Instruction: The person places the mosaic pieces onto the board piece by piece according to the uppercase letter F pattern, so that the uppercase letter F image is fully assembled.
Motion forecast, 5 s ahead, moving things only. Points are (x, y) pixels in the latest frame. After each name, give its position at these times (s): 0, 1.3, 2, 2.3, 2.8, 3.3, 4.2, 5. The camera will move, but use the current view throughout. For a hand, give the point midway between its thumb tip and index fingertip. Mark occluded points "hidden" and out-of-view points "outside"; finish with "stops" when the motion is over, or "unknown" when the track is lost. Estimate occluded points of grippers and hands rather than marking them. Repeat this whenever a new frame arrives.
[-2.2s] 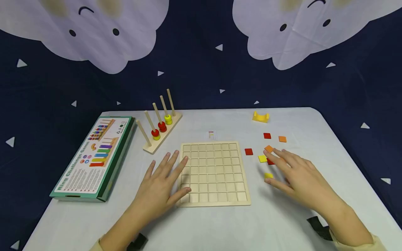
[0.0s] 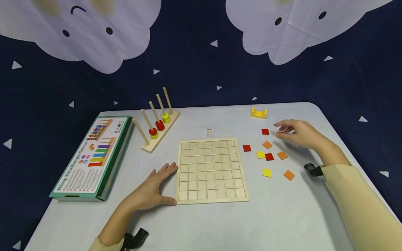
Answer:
red square mosaic tile: (265, 132) (265, 131) (261, 134) (247, 139) (230, 145) (223, 145) (209, 147) (201, 150)
right hand: (276, 131) (267, 133) (263, 137) (249, 142) (233, 148) (225, 148) (210, 150) (202, 153)

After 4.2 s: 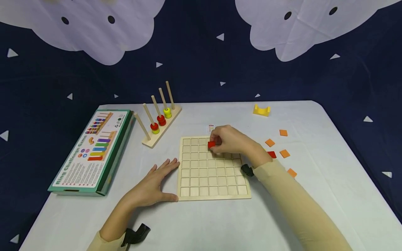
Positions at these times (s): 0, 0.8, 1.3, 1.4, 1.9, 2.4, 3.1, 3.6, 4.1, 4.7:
red square mosaic tile: (212, 144) (203, 147) stops
red square mosaic tile: (250, 145) (250, 145) (250, 145) (250, 145) (250, 145) (250, 145) (250, 145) (250, 145) (249, 144) (244, 140)
right hand: (213, 147) (204, 150) (204, 150) (204, 150) (204, 150) (204, 150) (230, 137) (247, 145) (249, 147) (243, 143)

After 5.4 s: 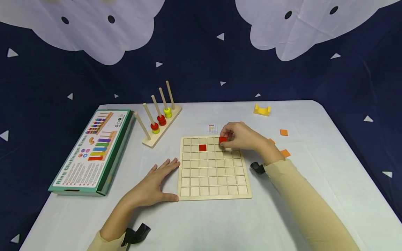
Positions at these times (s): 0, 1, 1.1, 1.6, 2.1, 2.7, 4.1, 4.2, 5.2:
red square mosaic tile: (223, 139) (211, 146) stops
right hand: (223, 143) (211, 149) (211, 149) (211, 149) (210, 149) (224, 146) (270, 156) stops

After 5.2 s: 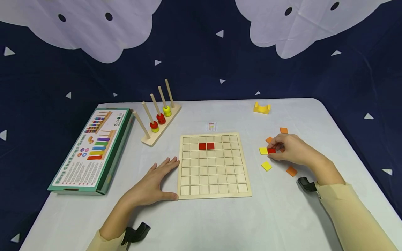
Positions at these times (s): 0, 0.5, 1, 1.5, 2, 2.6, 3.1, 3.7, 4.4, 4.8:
red square mosaic tile: (271, 151) (261, 143) (234, 140) (220, 143) stops
right hand: (270, 154) (259, 147) (233, 144) (219, 147) (217, 147) (218, 147) (217, 147) (251, 133) (275, 140) (272, 141)

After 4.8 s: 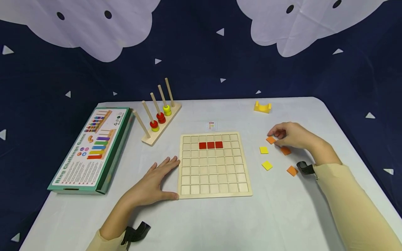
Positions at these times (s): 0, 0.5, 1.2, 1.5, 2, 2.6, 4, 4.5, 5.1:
orange square mosaic tile: (271, 140) (269, 138) (241, 137) (228, 141) (208, 148) (203, 152) stops
right hand: (273, 140) (271, 141) (244, 140) (231, 143) (212, 150) (207, 155) (252, 143) (286, 164) (292, 172)

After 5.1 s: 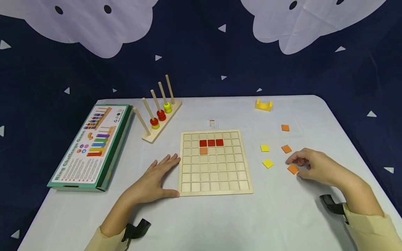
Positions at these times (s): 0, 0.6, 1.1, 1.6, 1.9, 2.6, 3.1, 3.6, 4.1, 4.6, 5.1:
orange square mosaic tile: (293, 169) (292, 168) (289, 166) (278, 160) (262, 155) (224, 151) (206, 154) (203, 158) stops
right hand: (293, 170) (292, 170) (289, 169) (280, 163) (264, 159) (226, 154) (209, 156) (206, 161) stops

